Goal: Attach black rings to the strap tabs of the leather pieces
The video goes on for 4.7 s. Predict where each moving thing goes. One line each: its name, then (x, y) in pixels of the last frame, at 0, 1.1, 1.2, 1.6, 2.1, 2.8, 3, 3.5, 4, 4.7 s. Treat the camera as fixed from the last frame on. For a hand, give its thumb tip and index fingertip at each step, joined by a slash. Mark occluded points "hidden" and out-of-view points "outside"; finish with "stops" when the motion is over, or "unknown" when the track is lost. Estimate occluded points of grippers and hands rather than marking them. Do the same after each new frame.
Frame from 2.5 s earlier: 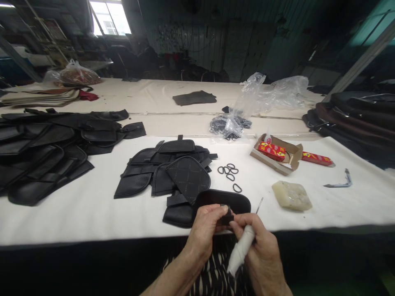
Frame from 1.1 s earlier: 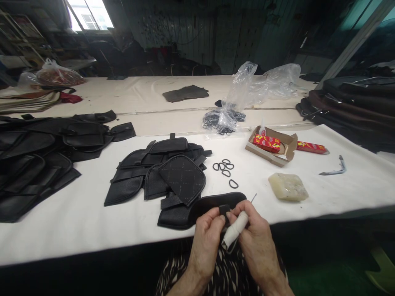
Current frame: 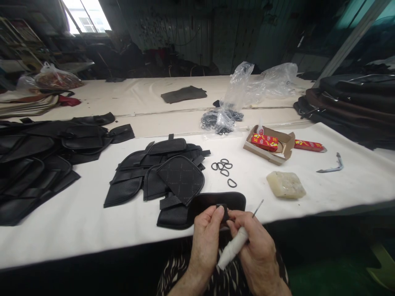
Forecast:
white-handled awl tool: (236, 243) (229, 247) (228, 247) (228, 248) (227, 251) (226, 252) (235, 258) (234, 261) (234, 256) (231, 255)
left hand: (224, 205)/(231, 216) (223, 208)/(226, 220) (223, 208)/(225, 220) (222, 207)/(225, 220) (223, 207)/(226, 222) (224, 207)/(225, 223) (223, 207)/(226, 224) (222, 207)/(222, 222) (223, 206)/(227, 216) (227, 210)/(227, 221)
right hand: (233, 223)/(229, 225) (231, 228)/(221, 222) (230, 228)/(220, 223) (229, 229)/(221, 224) (229, 229)/(222, 225) (229, 230)/(223, 228) (231, 233)/(229, 239) (226, 234)/(226, 231) (228, 228)/(229, 235) (228, 227)/(227, 229)

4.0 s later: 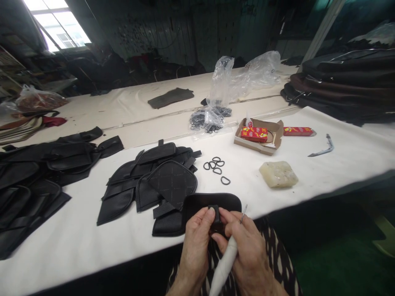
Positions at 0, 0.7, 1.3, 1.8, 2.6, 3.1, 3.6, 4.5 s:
white-handled awl tool: (228, 258) (225, 257) (240, 260) (340, 257) (268, 267) (240, 260) (233, 256) (348, 220)
black leather piece with strap tab: (212, 209) (212, 208) (213, 210) (213, 211) (213, 211) (214, 211) (213, 211) (213, 197)
left hand: (215, 208)/(220, 217) (219, 211)/(221, 222) (216, 210)/(222, 219) (217, 207)/(223, 219) (216, 208)/(223, 220) (215, 211)/(219, 221) (216, 211)/(215, 225) (217, 199)/(219, 200)
right hand: (221, 230)/(222, 237) (220, 229)/(220, 230) (225, 240)/(226, 229) (291, 225)/(286, 230) (247, 240)/(240, 234) (226, 233)/(220, 226) (220, 236)/(217, 231) (311, 193)/(311, 207)

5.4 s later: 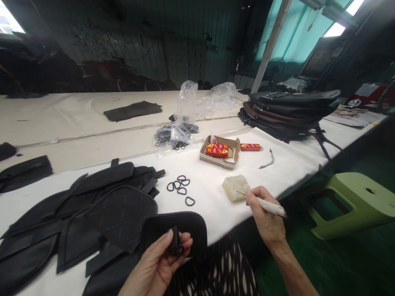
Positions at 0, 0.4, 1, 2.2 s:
white-handled awl tool: (265, 205) (292, 220) (229, 250) (227, 277)
black leather piece with strap tab: (174, 233) (176, 238) (173, 238) (171, 242)
left hand: (176, 236)/(181, 234) (174, 238)/(178, 238) (173, 240)/(181, 241) (171, 240)/(176, 249)
right hand: (247, 192)/(252, 203) (258, 200)/(260, 210) (201, 237)/(204, 252) (193, 271)/(198, 274)

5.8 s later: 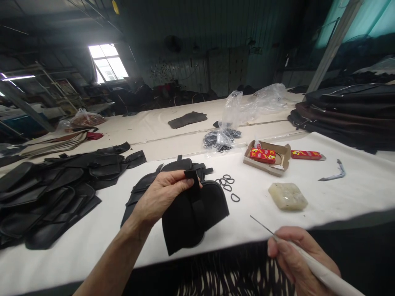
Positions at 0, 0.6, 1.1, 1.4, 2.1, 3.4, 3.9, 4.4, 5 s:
white-handled awl tool: (305, 261) (238, 216) (235, 212) (238, 210) (232, 222) (237, 222) (244, 208) (226, 259) (251, 252)
black quilted leather piece with strap tab: (194, 215) (221, 227) (220, 229) (220, 230) (227, 236) (226, 235) (230, 234) (226, 223) (224, 221)
black D-ring: (235, 197) (232, 196) (231, 194) (230, 196) (221, 203) (223, 208) (220, 205) hidden hidden
left hand: (196, 180)/(202, 184) (215, 201)/(215, 212) (214, 204)/(216, 210) (215, 204)/(218, 208) (223, 209)/(227, 216) (221, 210)/(225, 208) (220, 210)/(220, 210) (226, 216)/(225, 222) (231, 227)/(238, 229)
right hand: (275, 237)/(276, 233) (237, 203)/(233, 208) (236, 200)/(232, 207) (241, 199)/(235, 204) (229, 210)/(224, 212) (229, 210)/(230, 209) (229, 200)/(235, 202) (225, 242)/(218, 251) (235, 230)/(238, 238)

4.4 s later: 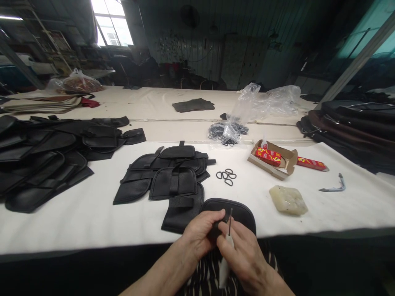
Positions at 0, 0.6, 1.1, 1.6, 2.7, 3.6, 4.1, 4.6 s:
white-handled awl tool: (227, 252) (252, 250) (256, 245) (261, 271) (241, 237) (239, 237) (236, 241) (237, 241)
black quilted leather piece with strap tab: (228, 217) (226, 215) (227, 206) (226, 235) (218, 214) stops
left hand: (227, 209)/(225, 216) (234, 221)/(240, 225) (234, 216)/(237, 217) (236, 240)/(236, 240) (221, 221)/(226, 217) (224, 216)/(227, 232) stops
right hand: (228, 236)/(218, 244) (238, 225)/(240, 234) (241, 220)/(245, 226) (235, 241)/(242, 250) (228, 218)/(232, 226) (228, 218)/(233, 229) (229, 221)/(230, 231) (230, 222)/(231, 228)

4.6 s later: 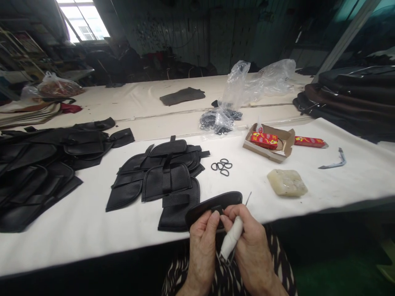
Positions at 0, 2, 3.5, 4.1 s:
white-handled awl tool: (233, 235) (291, 261) (265, 233) (300, 244)
left hand: (218, 211)/(222, 225) (218, 210)/(226, 215) (215, 212)/(219, 223) (210, 211)/(213, 223)
right hand: (224, 216)/(226, 222) (286, 260)/(256, 233) (235, 227)/(236, 230) (256, 230)/(264, 239)

